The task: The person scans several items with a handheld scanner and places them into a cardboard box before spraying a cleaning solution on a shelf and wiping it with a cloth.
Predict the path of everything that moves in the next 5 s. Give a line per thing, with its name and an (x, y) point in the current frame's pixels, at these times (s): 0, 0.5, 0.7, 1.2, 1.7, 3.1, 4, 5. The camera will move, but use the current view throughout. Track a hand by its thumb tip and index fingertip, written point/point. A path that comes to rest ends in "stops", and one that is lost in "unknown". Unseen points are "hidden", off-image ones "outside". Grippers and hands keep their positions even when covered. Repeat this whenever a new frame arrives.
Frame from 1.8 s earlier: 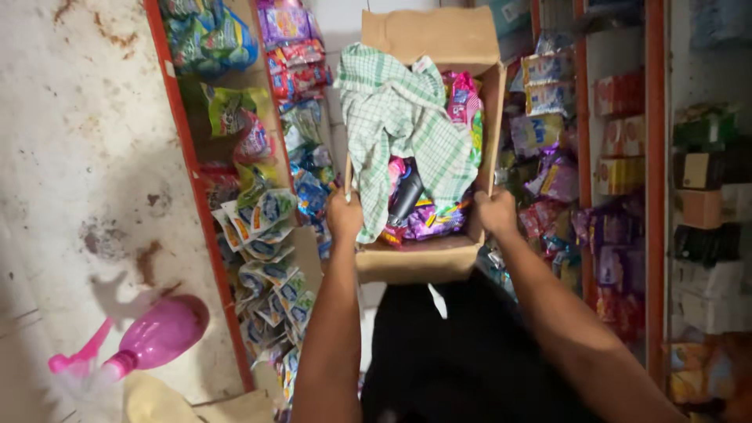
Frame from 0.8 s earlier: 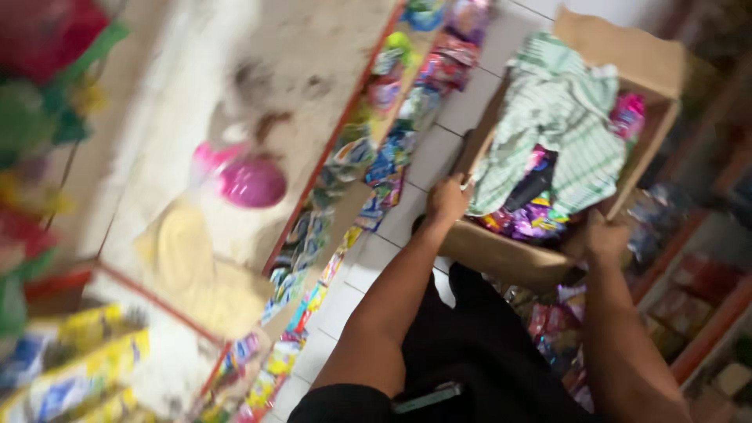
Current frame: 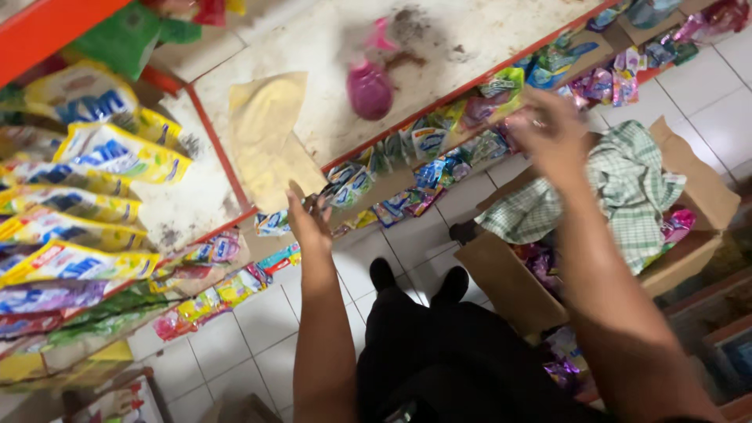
pink spray bottle: (369, 82) (365, 87) (370, 159) (373, 206) (490, 128) (646, 65) (448, 169) (384, 211)
pale yellow wiping cloth: (270, 139) (288, 159) (273, 189) (279, 255) (373, 224) (607, 35) (385, 156) (288, 274)
left hand: (292, 199)/(302, 197) (299, 205)/(298, 220) (259, 233)/(260, 237) (272, 226)/(275, 221) (356, 206)/(354, 201) outside (356, 144)/(355, 138) (263, 261)/(264, 257)
right hand: (516, 127)/(529, 97) (356, 73)/(385, 31) (358, 131)/(356, 122) (336, 166)/(345, 167) (489, 80)/(493, 71) outside (425, 131)/(425, 123) (357, 174)/(361, 180)

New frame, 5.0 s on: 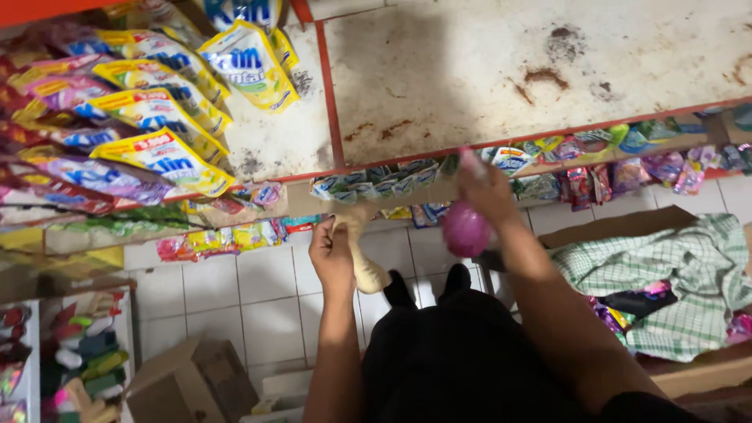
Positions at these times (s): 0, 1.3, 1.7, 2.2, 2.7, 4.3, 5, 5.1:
pink spray bottle: (468, 217) (579, 138) outside hidden outside hidden (449, 249) (443, 266)
pale yellow wiping cloth: (360, 247) (484, 255) (617, 239) (666, 184) outside outside (514, 199) (503, 224)
left hand: (341, 225)/(343, 221) (583, 171)/(573, 102) outside/(723, 27) unknown
right hand: (461, 172)/(459, 179) (579, 212)/(630, 203) (617, 169)/(695, 118) outside outside outside (538, 187)/(526, 158) (524, 195)/(516, 168)

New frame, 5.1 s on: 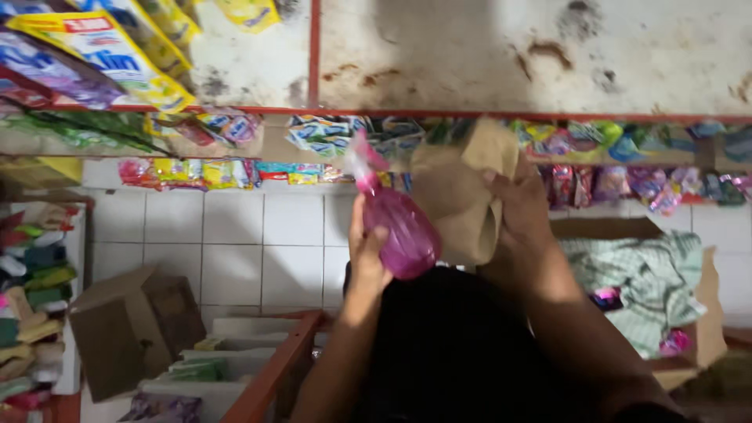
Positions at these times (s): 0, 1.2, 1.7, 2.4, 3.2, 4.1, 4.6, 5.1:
pink spray bottle: (394, 223) (303, 177) (320, 167) (343, 155) (430, 162) (536, 171) (532, 166) (461, 170)
pale yellow wiping cloth: (464, 190) (373, 38) (345, 40) (467, 13) (596, 37) (659, 55) (573, 31) (522, 33)
left hand: (388, 229)/(374, 183) (311, 185)/(300, 148) (326, 178)/(317, 140) (346, 162)/(340, 129) (426, 162)/(431, 133) (536, 171)/(544, 145) (529, 169)/(538, 138) (456, 174)/(470, 149)
right hand: (491, 162)/(489, 133) (355, 86)/(349, 68) (352, 92)/(341, 70) (423, 69)/(424, 55) (536, 74)/(544, 53) (600, 89)/(601, 98) (535, 74)/(535, 61) (501, 83)/(502, 60)

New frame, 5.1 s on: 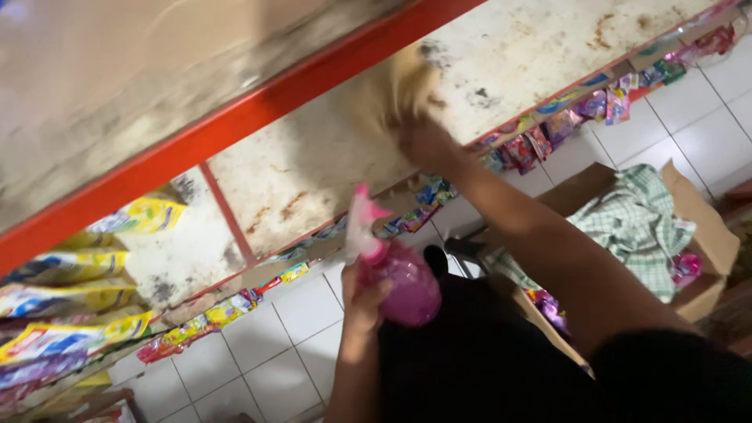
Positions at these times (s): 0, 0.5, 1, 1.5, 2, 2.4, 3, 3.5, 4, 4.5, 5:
pink spray bottle: (397, 276) (335, 259) (330, 240) (327, 231) (321, 239) (317, 244) (317, 241) (320, 233) (332, 239) (414, 258) (468, 283)
pale yellow wiping cloth: (397, 92) (336, 162) (360, 72) (300, 89) (247, 120) (213, 118) (261, 93) (374, 11) (425, 49) (435, 130) (559, 266)
left hand: (393, 288)/(397, 248) (327, 252)/(319, 229) (317, 232)/(313, 215) (310, 225)/(302, 203) (299, 244)/(303, 218) (293, 246)/(298, 217) (293, 246)/(295, 218) (286, 232)/(294, 204) (305, 237)/(320, 214) (396, 241)/(409, 221) (460, 268)/(468, 251)
right hand: (404, 139)/(395, 119) (357, 169)/(350, 153) (361, 122)/(361, 89) (309, 135)/(279, 104) (273, 161)/(255, 147) (244, 155)/(222, 133) (280, 126)/(260, 126) (354, 60)/(352, 51) (420, 114)/(430, 108) (443, 178)/(448, 172) (615, 272)/(584, 255)

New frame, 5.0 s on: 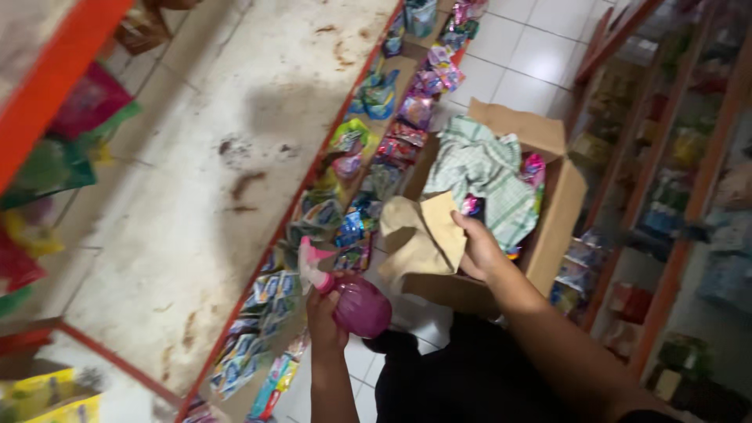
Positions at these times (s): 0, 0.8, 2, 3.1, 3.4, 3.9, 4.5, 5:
pink spray bottle: (353, 300) (393, 227) (461, 151) (478, 42) (479, 22) outside outside outside
pale yellow wiping cloth: (421, 237) (491, 178) (524, 138) (514, 86) outside outside outside outside
left hand: (336, 293)/(339, 274) (385, 224)/(383, 207) (455, 143)/(422, 121) (467, 25)/(448, 9) (467, 7)/outside outside outside outside
right hand: (458, 215)/(434, 217) (535, 166)/(514, 157) (523, 138)/(528, 140) (517, 65)/(509, 75) outside outside outside outside

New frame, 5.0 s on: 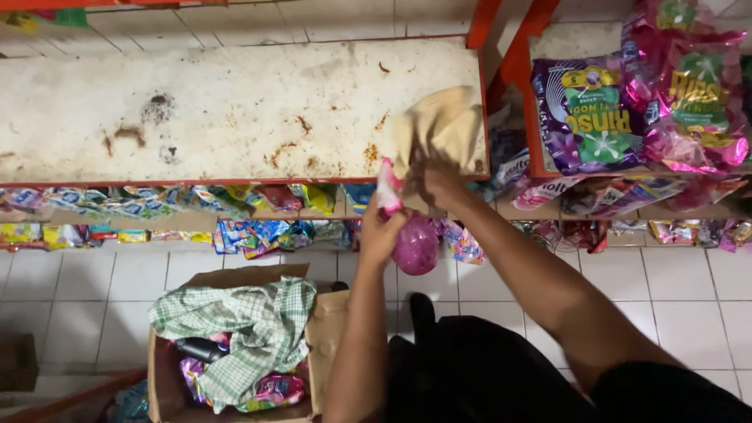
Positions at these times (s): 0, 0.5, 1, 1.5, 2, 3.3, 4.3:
pink spray bottle: (411, 233) (388, 241) (359, 223) (354, 230) (335, 236) (311, 235) (332, 212)
pale yellow wiping cloth: (439, 132) (440, 139) (434, 121) (370, 126) (334, 138) (310, 135) (446, 61)
left hand: (406, 216)/(400, 196) (381, 222)/(374, 199) (356, 205)/(338, 172) (348, 213)/(343, 196) (326, 223)/(321, 209) (300, 224)/(298, 214) (323, 201)/(321, 171)
right hand: (429, 180)/(426, 172) (423, 158)/(422, 139) (416, 149)/(423, 126) (364, 170)/(363, 158) (335, 182)/(328, 163) (325, 175)/(311, 156) (423, 98)/(425, 89)

